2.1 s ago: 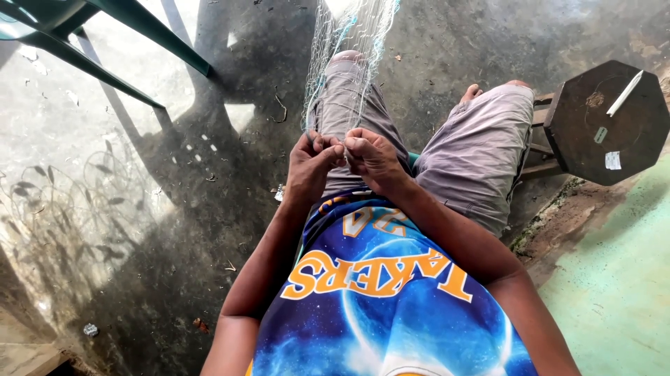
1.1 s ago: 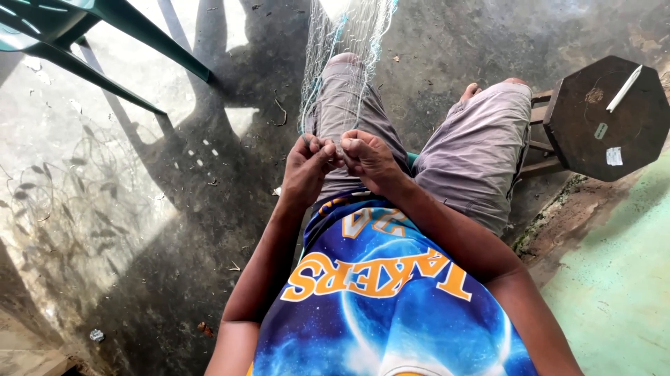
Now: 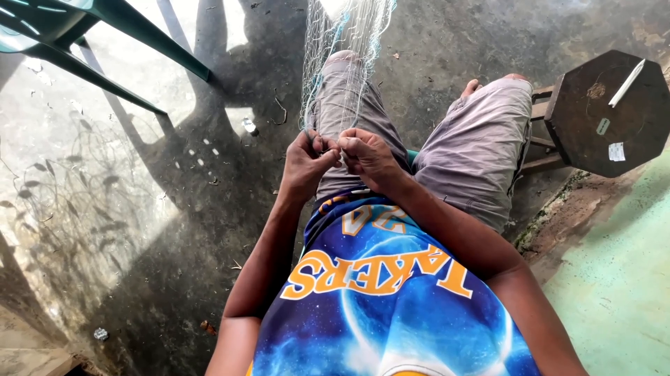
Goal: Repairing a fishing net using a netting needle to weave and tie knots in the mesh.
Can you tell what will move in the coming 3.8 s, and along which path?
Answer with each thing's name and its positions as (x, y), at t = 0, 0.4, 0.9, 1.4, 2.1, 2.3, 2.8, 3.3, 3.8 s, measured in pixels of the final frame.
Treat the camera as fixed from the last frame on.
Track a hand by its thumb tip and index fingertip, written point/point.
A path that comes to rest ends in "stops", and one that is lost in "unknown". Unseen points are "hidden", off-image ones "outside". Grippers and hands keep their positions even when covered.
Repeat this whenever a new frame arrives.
white mesh fishing net with blue cord: (341, 57) (339, 59) (341, 61) (327, 55) (362, 74) (397, 44) (473, 20) (483, 24) (490, 31)
left hand: (339, 153)/(320, 148) (335, 152)/(320, 148) (331, 151)/(317, 148) (288, 149)/(280, 148) (273, 233)/(273, 234) (203, 176)/(206, 176) (282, 118)/(285, 121) (282, 126)/(286, 129) (284, 129)/(288, 132)
right hand: (339, 140)/(340, 142) (337, 142)/(338, 144) (337, 141)/(344, 146) (354, 145)/(351, 148) (507, 32)/(468, 28) (656, 61)/(646, 59) (642, 152)/(628, 151) (638, 158)/(622, 159) (659, 170)/(642, 171)

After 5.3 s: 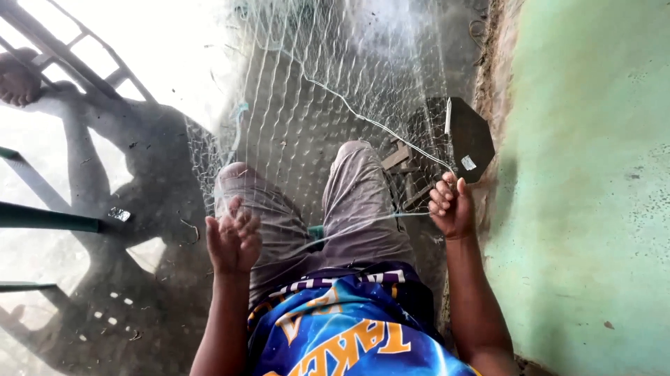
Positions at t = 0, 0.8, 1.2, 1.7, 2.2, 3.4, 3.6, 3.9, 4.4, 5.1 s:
white mesh fishing net with blue cord: (330, 115) (326, 96) (328, 96) (330, 99) (333, 97) (328, 106) (326, 111) (322, 126) (325, 126) (312, 132)
left hand: (211, 219)/(238, 198) (256, 170)/(265, 149) (257, 161)/(264, 153) (273, 148)/(271, 147) (292, 141)/(297, 139) (262, 150)/(264, 148) (258, 160)/(259, 157) (247, 191)/(249, 188) (202, 249)/(208, 242) (126, 249)/(133, 247)
right hand: (460, 181)/(446, 177) (425, 163)/(421, 164) (421, 165)/(417, 168) (419, 163)/(416, 166) (416, 166)/(412, 168) (426, 156)/(420, 156) (429, 160)/(424, 159) (435, 164)/(430, 165) (450, 148)/(446, 148) (490, 168)/(488, 165)

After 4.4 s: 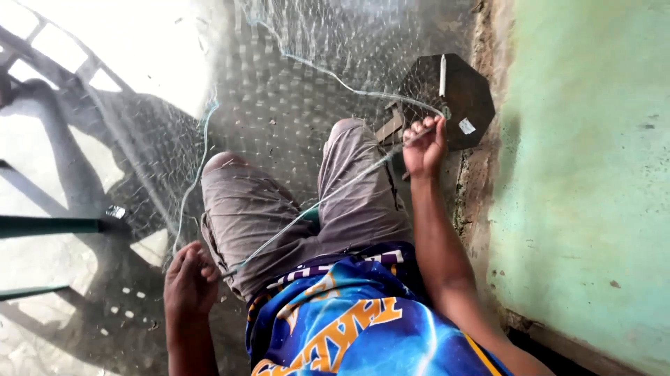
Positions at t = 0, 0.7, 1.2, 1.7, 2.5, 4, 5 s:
white mesh fishing net with blue cord: (304, 110) (291, 117) (287, 88) (284, 82) (298, 119) (268, 139) (280, 135)
left hand: (193, 253)/(198, 245) (118, 259)/(125, 256) (144, 252)/(147, 249) (146, 250)/(155, 245) (117, 266)/(122, 262) (114, 299)/(115, 296) (198, 301)/(196, 293)
right hand: (443, 119)/(438, 119) (489, 134)/(486, 132) (498, 152)/(496, 151) (520, 157)/(518, 156) (519, 161)/(517, 162) (520, 154)/(513, 156) (523, 146)/(515, 150)

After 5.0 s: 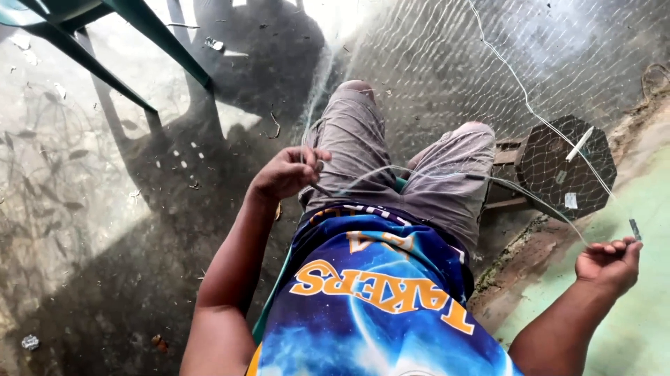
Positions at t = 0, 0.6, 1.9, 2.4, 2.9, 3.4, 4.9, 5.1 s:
white mesh fishing net with blue cord: (450, 89) (443, 88) (428, 106) (420, 104) (429, 106) (441, 102) (426, 74) (449, 74)
left hand: (308, 171)/(309, 164) (292, 155)/(269, 149) (252, 151)/(245, 152) (244, 149)/(237, 149) (236, 139)/(235, 137) (223, 118)/(222, 117) unknown
right hand: (640, 242)/(631, 239) (643, 240)/(633, 237) (602, 222)/(596, 219) (589, 221)/(584, 218) (597, 224)/(590, 219) (601, 232)/(597, 226) (638, 120)/(627, 105) (650, 154)/(649, 151)

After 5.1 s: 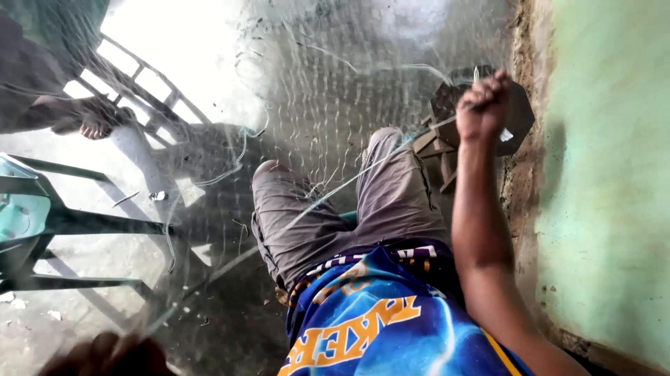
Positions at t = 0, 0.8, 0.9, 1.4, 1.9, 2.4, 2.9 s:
white mesh fishing net with blue cord: (293, 136) (335, 109) (337, 108) (339, 117) (334, 131) (329, 136) (317, 147)
left hand: (70, 343)/(77, 340) (228, 267)/(239, 257) (225, 274)/(236, 263) (217, 283)/(223, 270) (195, 294)/(204, 280) stops
right hand: (503, 76)/(498, 76) (550, 150)/(544, 152) (559, 149)/(553, 150) (562, 156)/(557, 158) (534, 167)/(526, 170) (523, 166)/(515, 167) (526, 164)/(516, 166)

